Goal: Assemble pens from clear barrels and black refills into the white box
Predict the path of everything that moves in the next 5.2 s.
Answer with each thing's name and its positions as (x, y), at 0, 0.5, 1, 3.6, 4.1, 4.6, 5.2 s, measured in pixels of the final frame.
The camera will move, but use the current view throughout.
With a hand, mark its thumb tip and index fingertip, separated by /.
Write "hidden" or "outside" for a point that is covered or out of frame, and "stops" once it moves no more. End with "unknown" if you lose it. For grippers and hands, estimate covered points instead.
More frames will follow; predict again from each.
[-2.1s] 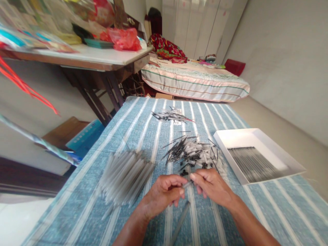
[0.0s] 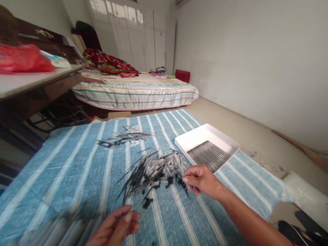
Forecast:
clear pen barrel: (131, 221) (133, 227) (113, 225) (216, 151) hidden hidden hidden
right hand: (181, 180)/(186, 184) (151, 233)/(153, 243) (159, 190)/(159, 189) (218, 152)/(219, 154) (219, 155)/(222, 158) (219, 155)/(221, 156) (196, 184)/(196, 191)

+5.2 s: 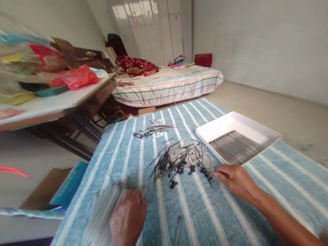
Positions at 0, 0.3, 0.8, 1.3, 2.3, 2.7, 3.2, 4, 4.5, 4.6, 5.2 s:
clear pen barrel: (143, 194) (171, 186) (172, 198) (176, 199) (175, 203) (173, 203) (176, 204) (177, 202) stops
left hand: (142, 197)/(142, 201) (174, 191)/(174, 195) (175, 193)/(177, 197) (181, 203)/(183, 206) (177, 208)/(179, 208) (175, 204)/(177, 191) (176, 206)/(180, 190) (179, 207)/(182, 191) (178, 207)/(180, 192) (178, 207)/(180, 191) (181, 207)/(187, 200)
right hand: (216, 172)/(217, 179) (202, 166)/(205, 168) (208, 182)/(211, 189) (185, 178)/(187, 185) (191, 188)/(188, 187) (202, 165)/(200, 167) (192, 176)/(191, 177) (184, 188)/(182, 187) (182, 191)/(179, 190) (182, 191)/(179, 190) (182, 194)/(180, 195)

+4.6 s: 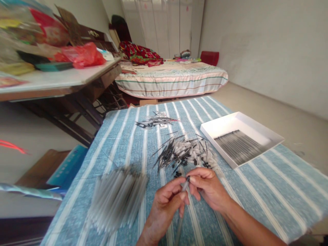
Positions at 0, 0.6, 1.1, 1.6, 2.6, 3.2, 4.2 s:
clear pen barrel: (184, 189) (185, 190) (188, 193) (187, 192) (189, 192) (188, 192) (177, 184)
small black pen tip: (188, 178) (188, 181) hidden hidden hidden hidden (179, 174)
left hand: (185, 194)/(186, 179) (188, 194)/(193, 189) (190, 200)/(195, 193) (189, 197)/(193, 190) (189, 199)/(195, 195) (190, 198)/(195, 194) (179, 189)/(177, 193)
right hand: (190, 179)/(187, 178) (189, 182)/(187, 183) (192, 184)/(204, 196) (191, 185)/(194, 191) (190, 184)/(197, 193) (190, 183)/(201, 193) (200, 160)/(198, 160)

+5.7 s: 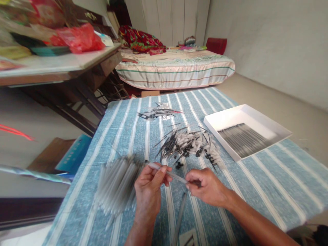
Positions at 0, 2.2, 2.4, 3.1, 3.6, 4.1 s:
clear pen barrel: (169, 174) (249, 132) (249, 132) hidden hidden hidden
left hand: (166, 169)/(163, 168) (181, 169)/(176, 166) (180, 169)/(175, 166) (160, 167)/(158, 164) (146, 177)/(147, 180) (151, 176)/(152, 182)
right hand: (190, 187)/(191, 190) (254, 133)/(256, 137) (253, 133)/(257, 138) (243, 138)/(243, 142) (214, 165)/(212, 169) (226, 158)/(224, 160)

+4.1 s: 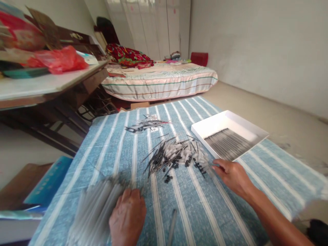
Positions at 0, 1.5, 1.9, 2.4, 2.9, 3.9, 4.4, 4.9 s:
clear pen barrel: hidden (158, 186) (156, 189) (156, 190) (156, 190) (157, 190) (158, 198) (152, 197)
left hand: (139, 197)/(141, 204) (158, 192)/(158, 190) (158, 193)/(158, 190) (158, 193)/(159, 190) (157, 193)/(158, 190) (160, 193)/(160, 191) (164, 197)/(165, 198) (156, 198)/(157, 194)
right hand: (214, 166)/(213, 169) (176, 176)/(177, 177) (171, 169)/(167, 168) (169, 171)/(168, 171) (171, 172)/(167, 170) (175, 172)/(174, 174) (172, 180)/(173, 182) (178, 179)/(176, 183)

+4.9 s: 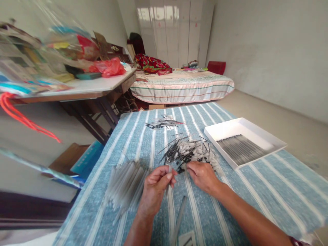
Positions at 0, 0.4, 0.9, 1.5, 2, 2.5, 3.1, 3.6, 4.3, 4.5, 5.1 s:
clear pen barrel: (170, 174) (170, 171) (177, 175) (177, 176) (179, 177) (178, 177) (179, 179) stops
left hand: (173, 175)/(174, 173) (172, 175)/(173, 164) (178, 180)/(180, 170) (177, 179)/(181, 173) (178, 181)/(182, 176) (178, 181)/(182, 179) (179, 184)/(185, 182) (180, 184)/(184, 185) stops
right hand: (189, 168)/(188, 172) (185, 171)/(184, 173) (186, 172)/(185, 170) (182, 172)/(180, 173) (183, 174)/(180, 175) (182, 175)/(180, 176) (181, 175)/(187, 184) (180, 174)/(188, 183) (181, 177)/(189, 185) stops

